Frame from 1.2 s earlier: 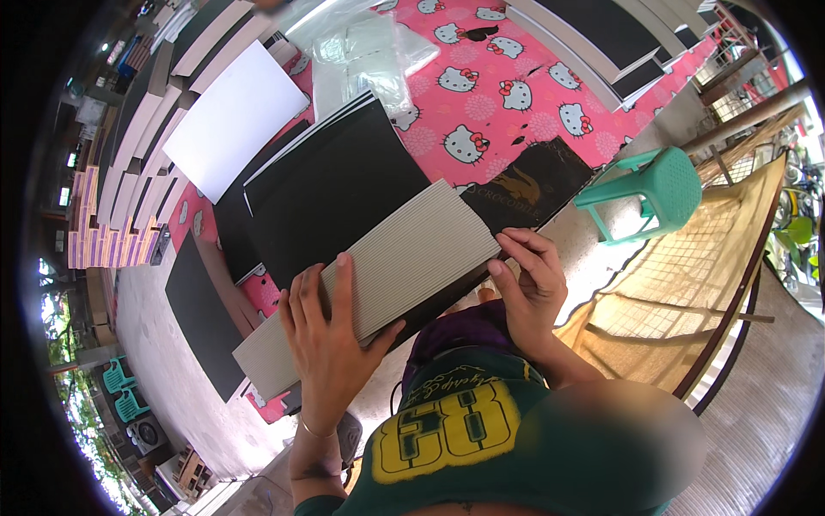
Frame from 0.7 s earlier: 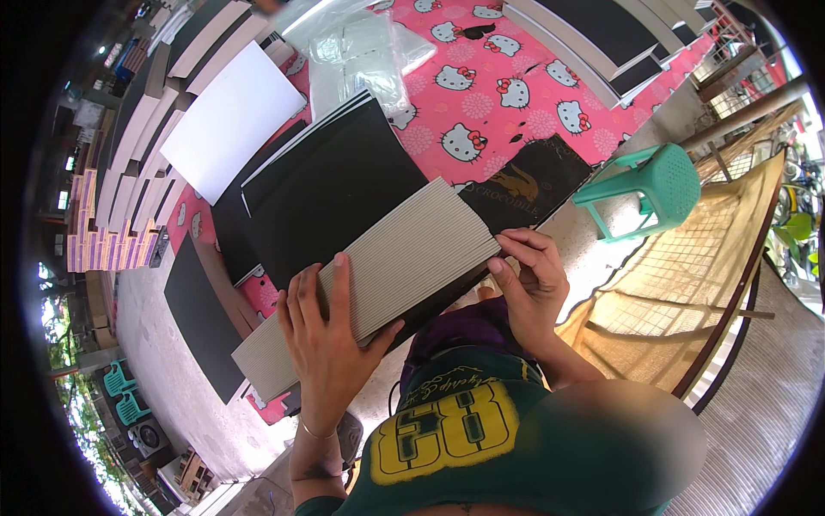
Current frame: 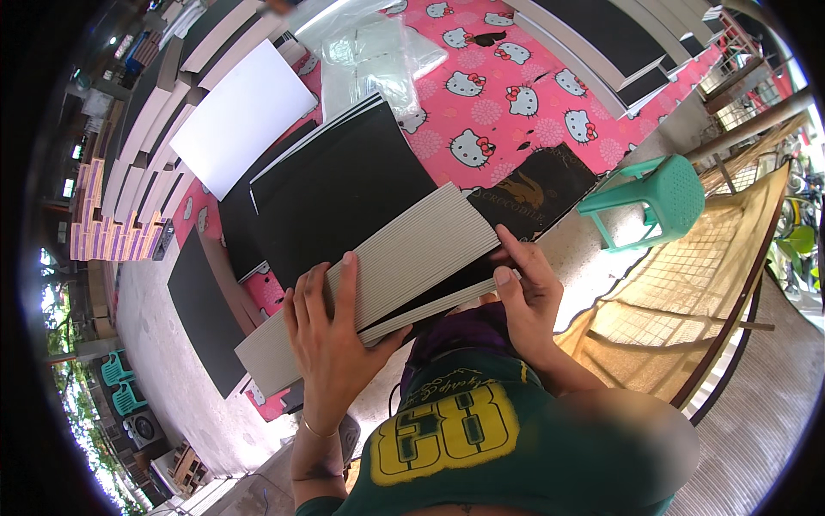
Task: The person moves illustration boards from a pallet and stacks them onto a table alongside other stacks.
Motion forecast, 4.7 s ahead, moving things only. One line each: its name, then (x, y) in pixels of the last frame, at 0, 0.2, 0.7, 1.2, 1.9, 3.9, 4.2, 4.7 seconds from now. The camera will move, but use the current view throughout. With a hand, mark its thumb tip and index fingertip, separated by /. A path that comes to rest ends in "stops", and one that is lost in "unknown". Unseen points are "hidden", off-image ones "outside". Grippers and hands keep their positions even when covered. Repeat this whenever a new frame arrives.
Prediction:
thick stack of black illustration boards: (384, 281) (385, 282) (386, 283) (384, 287) (385, 297) (383, 305) stops
thin stack of black illustration boards: hidden hidden hidden hidden hidden (384, 249) (349, 246) (335, 231)
left hand: (400, 329)/(350, 258) (400, 330)/(350, 257) (402, 330)/(351, 258) (400, 329)/(350, 258) (405, 329)/(354, 259) (404, 333)/(352, 262) (405, 331)/(350, 260) (404, 346)/(357, 289)
right hand: (497, 271)/(500, 228) (497, 272)/(499, 232) (497, 263)/(502, 218) (496, 261)/(494, 226) (494, 257)/(488, 213) (500, 259)/(490, 217) (499, 255)/(485, 216) (485, 294)/(478, 218)

